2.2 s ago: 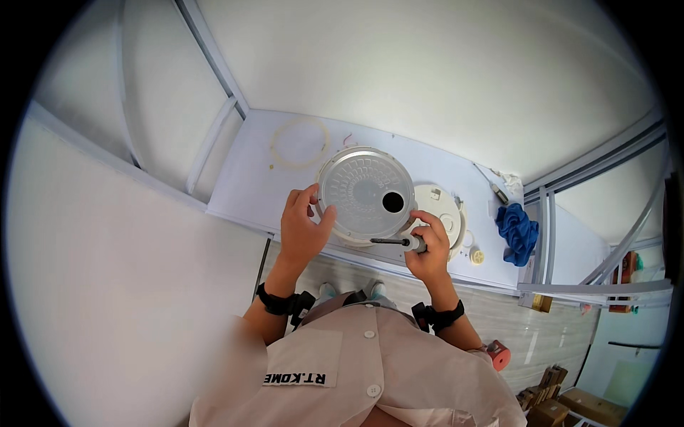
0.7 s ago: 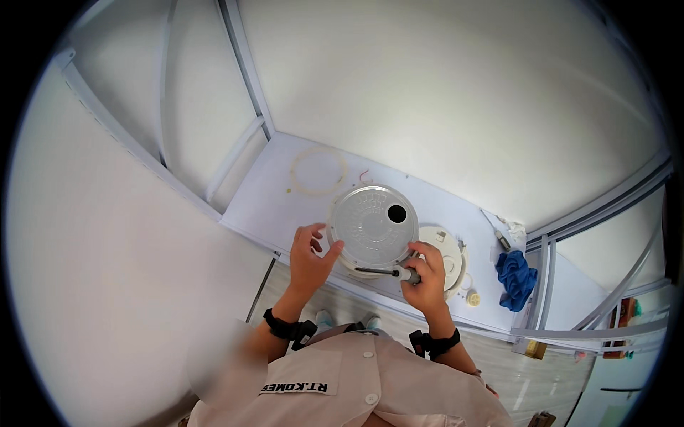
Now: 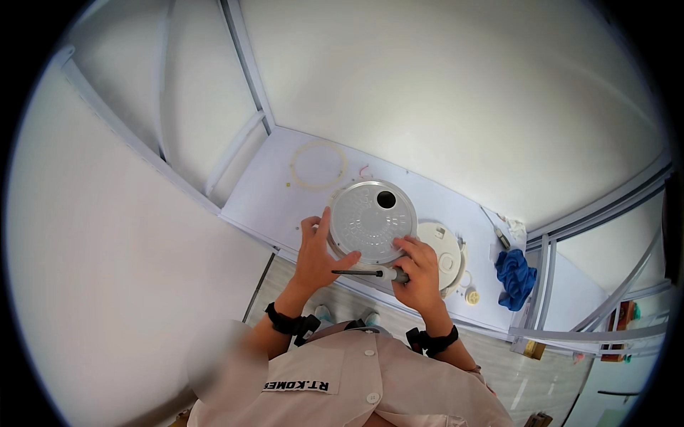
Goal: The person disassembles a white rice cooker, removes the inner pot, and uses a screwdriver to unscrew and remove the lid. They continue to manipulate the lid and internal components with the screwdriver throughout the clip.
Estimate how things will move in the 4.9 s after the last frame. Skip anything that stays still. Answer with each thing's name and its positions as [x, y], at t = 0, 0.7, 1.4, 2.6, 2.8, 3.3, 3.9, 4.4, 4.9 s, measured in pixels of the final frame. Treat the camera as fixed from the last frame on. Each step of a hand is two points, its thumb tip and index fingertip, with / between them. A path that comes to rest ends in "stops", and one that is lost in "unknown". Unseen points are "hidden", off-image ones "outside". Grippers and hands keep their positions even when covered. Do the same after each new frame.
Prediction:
gray-handled screwdriver with black shaft: [385, 274] [379, 271] [377, 264] [447, 294] [462, 289] [477, 285] [484, 279] [491, 285] [489, 287]
small screw: hidden hidden hidden hidden hidden hidden [456, 248] [462, 258] [450, 261]
left hand: [356, 256]/[325, 210] [348, 240]/[325, 207] [340, 238]/[320, 207] [427, 290]/[434, 283] [431, 273]/[437, 262] [422, 262]/[423, 261] [450, 248]/[454, 245] [457, 257]/[460, 253] [447, 264]/[449, 257]
right hand: [400, 274]/[399, 267] [396, 272]/[393, 265] [394, 270]/[391, 264] [451, 301]/[457, 293] [463, 297]/[470, 289] [478, 291]/[484, 284] [482, 290]/[489, 279] [491, 296]/[498, 285] [489, 298]/[497, 284]

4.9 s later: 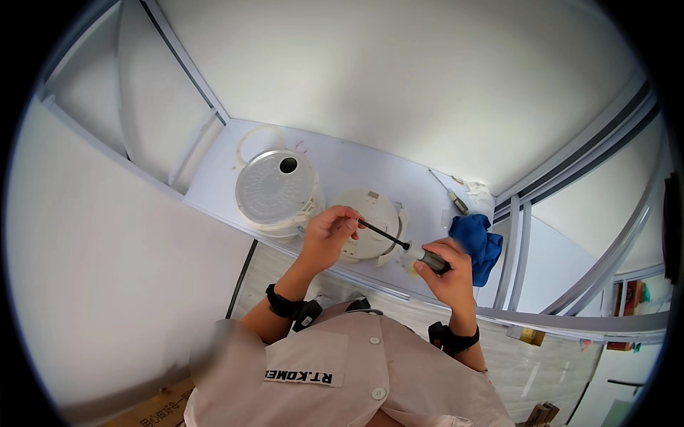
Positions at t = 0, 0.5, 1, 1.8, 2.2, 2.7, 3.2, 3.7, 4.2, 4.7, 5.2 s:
gray-handled screwdriver with black shaft: [414, 251] [391, 234] [277, 206] [260, 202] [239, 199] [236, 201] [225, 201] [228, 203] [236, 203] [241, 208] [243, 203]
left hand: [353, 223]/[356, 216] [325, 232]/[324, 227] [276, 228]/[279, 206] [277, 230]/[279, 213] [278, 229]/[277, 214] stops
right hand: [416, 264]/[424, 247] [413, 254]/[448, 217] [282, 215]/[300, 175] [255, 210]/[273, 176] [236, 204]/[237, 163] [235, 209]/[232, 174] [222, 213]/[228, 175] [224, 219]/[223, 184] [231, 218]/[219, 189] [242, 213]/[231, 189] [242, 210]/[240, 178]

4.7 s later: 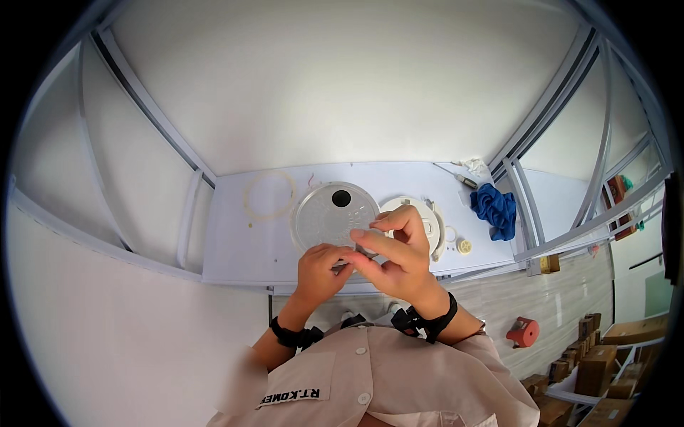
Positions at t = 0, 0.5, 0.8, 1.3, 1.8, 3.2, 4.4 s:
gray-handled screwdriver with black shaft: [366, 246] [368, 240] [359, 244] [364, 241] [364, 239] [375, 227] [510, 210]
left hand: [354, 262]/[350, 254] [355, 262]/[350, 254] [353, 261]/[348, 253] [355, 261]/[348, 254] [356, 263]/[349, 253] [355, 260]/[349, 254] [394, 240]/[391, 237]
right hand: [360, 252]/[352, 230] [361, 249]/[360, 214] [354, 261]/[349, 232] [361, 251]/[350, 225] [360, 246]/[352, 223] [361, 247]/[373, 183] [503, 216]/[519, 181]

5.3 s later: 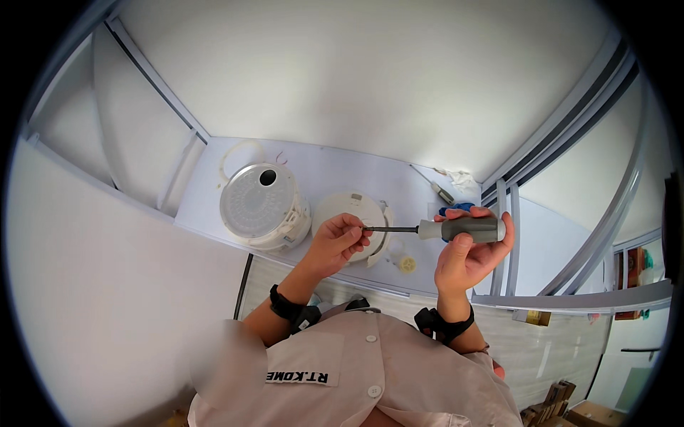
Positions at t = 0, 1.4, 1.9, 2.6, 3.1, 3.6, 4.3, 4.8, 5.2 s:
gray-handled screwdriver with black shaft: [439, 230] [306, 222] [197, 212] [204, 203] [204, 205] [189, 206] [181, 202] stops
small screw: [364, 228] [281, 229] hidden hidden hidden hidden hidden hidden hidden
left hand: [355, 228]/[358, 224] [279, 233]/[275, 228] [239, 227]/[236, 222] [244, 231]/[240, 223] stops
right hand: [462, 237]/[506, 210] [325, 231]/[369, 184] [202, 223]/[200, 186] [202, 209]/[211, 171] [203, 214]/[205, 176] [193, 218]/[184, 190] [183, 211]/[174, 184] [179, 213]/[172, 188] [182, 213]/[174, 191]

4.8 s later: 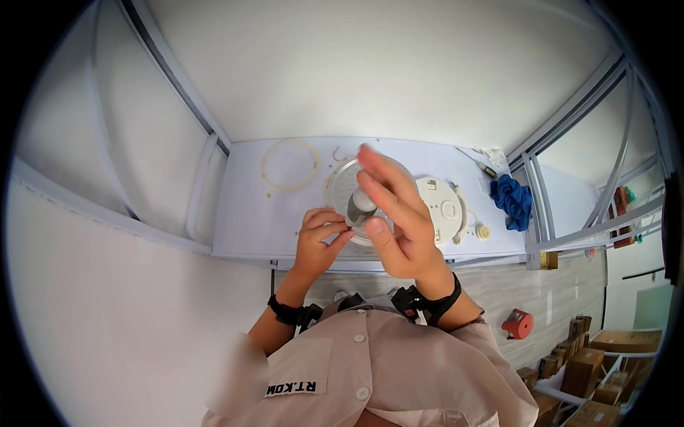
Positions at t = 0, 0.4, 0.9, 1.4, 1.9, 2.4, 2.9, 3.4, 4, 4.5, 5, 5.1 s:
gray-handled screwdriver with black shaft: [360, 207] [358, 207] [353, 210] [362, 208] [366, 201] [370, 200] [362, 212] [360, 204] [350, 201] [351, 207] [343, 207] [351, 204]
right hand: [350, 219]/[351, 183] [348, 219]/[348, 188] [346, 229]/[340, 201] [362, 216]/[353, 182] [358, 213]/[356, 173] [361, 211]/[366, 165] [350, 223]/[346, 186] [353, 213]/[348, 177] [347, 215]/[337, 176] [352, 221]/[340, 185] [344, 225]/[336, 177] [349, 224]/[346, 168]

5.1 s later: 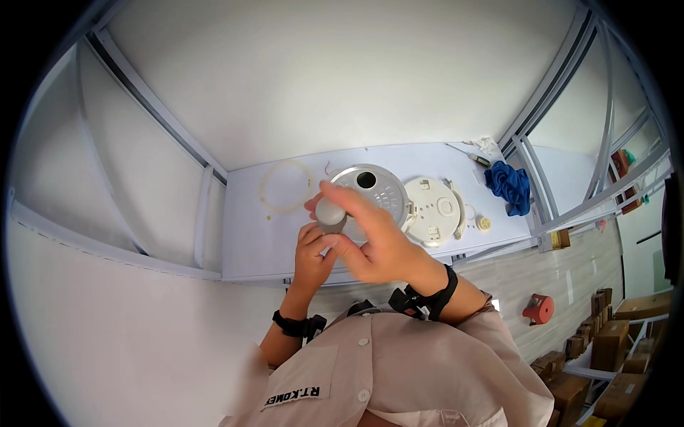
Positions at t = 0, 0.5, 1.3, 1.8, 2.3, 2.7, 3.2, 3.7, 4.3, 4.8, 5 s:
gray-handled screwdriver with black shaft: [330, 217] [417, 194] [403, 228] [406, 229] [478, 230] [519, 220] [517, 209] [501, 208] [500, 200] [473, 205] [463, 205]
small screw: hidden hidden hidden hidden hidden hidden hidden hidden [425, 213] [395, 225] [390, 226]
left hand: [342, 245]/[339, 235] [344, 244]/[344, 238] [331, 238]/[313, 211] [336, 240]/[326, 229] [415, 252]/[417, 245] [437, 223]/[437, 215] [414, 224]/[410, 220] [442, 218]/[439, 213] [418, 219]/[420, 211] [390, 228]/[394, 222] [388, 229]/[388, 225]
right hand: [334, 235]/[318, 184] [412, 201]/[412, 181] [386, 242]/[398, 225] [388, 236]/[397, 226] [483, 216]/[478, 204] [519, 210]/[513, 200] [515, 205]/[508, 193] [507, 212]/[491, 187] [542, 205]/[517, 176] [508, 207]/[508, 170] [492, 208]/[502, 167]

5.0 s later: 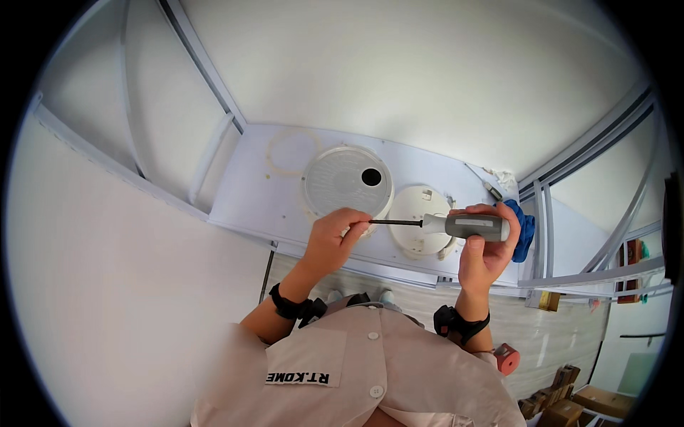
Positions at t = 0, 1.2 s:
gray-handled screwdriver with black shaft: [442, 224] [395, 195]
right hand: [471, 238]/[499, 201] [385, 204]/[413, 163]

